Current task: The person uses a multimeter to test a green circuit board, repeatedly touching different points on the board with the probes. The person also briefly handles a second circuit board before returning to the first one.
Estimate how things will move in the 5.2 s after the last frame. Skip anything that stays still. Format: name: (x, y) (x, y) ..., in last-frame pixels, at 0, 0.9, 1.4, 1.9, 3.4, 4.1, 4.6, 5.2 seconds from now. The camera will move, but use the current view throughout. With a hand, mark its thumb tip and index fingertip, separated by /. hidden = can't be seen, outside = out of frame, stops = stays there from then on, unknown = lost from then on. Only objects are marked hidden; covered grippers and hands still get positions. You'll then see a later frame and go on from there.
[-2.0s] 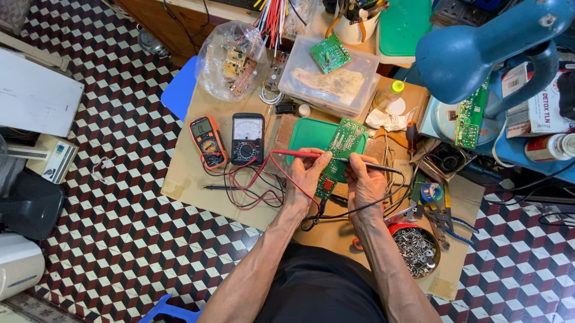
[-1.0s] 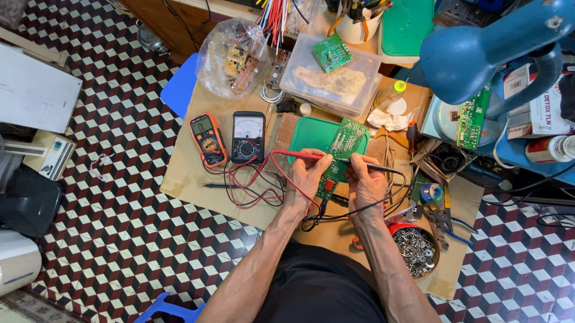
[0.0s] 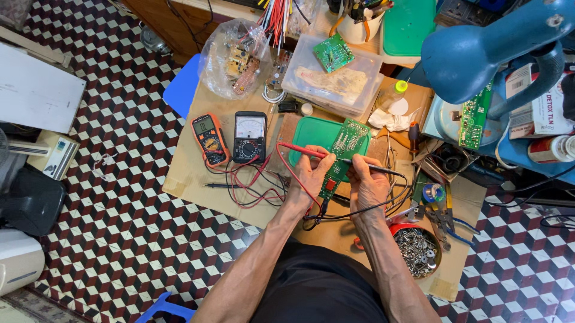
red multimeter probe: (306, 151) (306, 149) (302, 148) (302, 148) (302, 147) (307, 146) (309, 146) (313, 140)
left hand: (331, 157)/(326, 156) (329, 154)/(324, 153) (326, 155)/(327, 152) (326, 154)/(327, 151) (327, 153)/(327, 151) (331, 153)/(331, 151) (332, 153)/(333, 152) (339, 149)/(339, 147)

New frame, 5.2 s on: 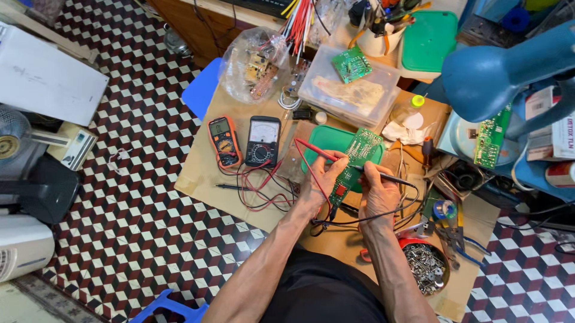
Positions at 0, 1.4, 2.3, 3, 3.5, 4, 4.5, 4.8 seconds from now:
long green circuit board: (354, 163) (380, 195) (397, 191) (357, 167) (351, 165) stops
red multimeter probe: (319, 151) (367, 171) (351, 176) (313, 158) (294, 165) (312, 160) stops
black multimeter probe: (383, 176) (398, 175) (389, 169) (394, 173) (383, 173) stops
left hand: (344, 161)/(345, 159) (375, 181)/(375, 182) (353, 186)/(359, 189) (316, 166)/(321, 179) (316, 163)/(314, 154) (337, 162)/(336, 164) stops
right hand: (370, 167)/(370, 167) (402, 175)/(391, 171) (399, 178)/(389, 176) (380, 164)/(379, 161) (368, 165)/(368, 160) stops

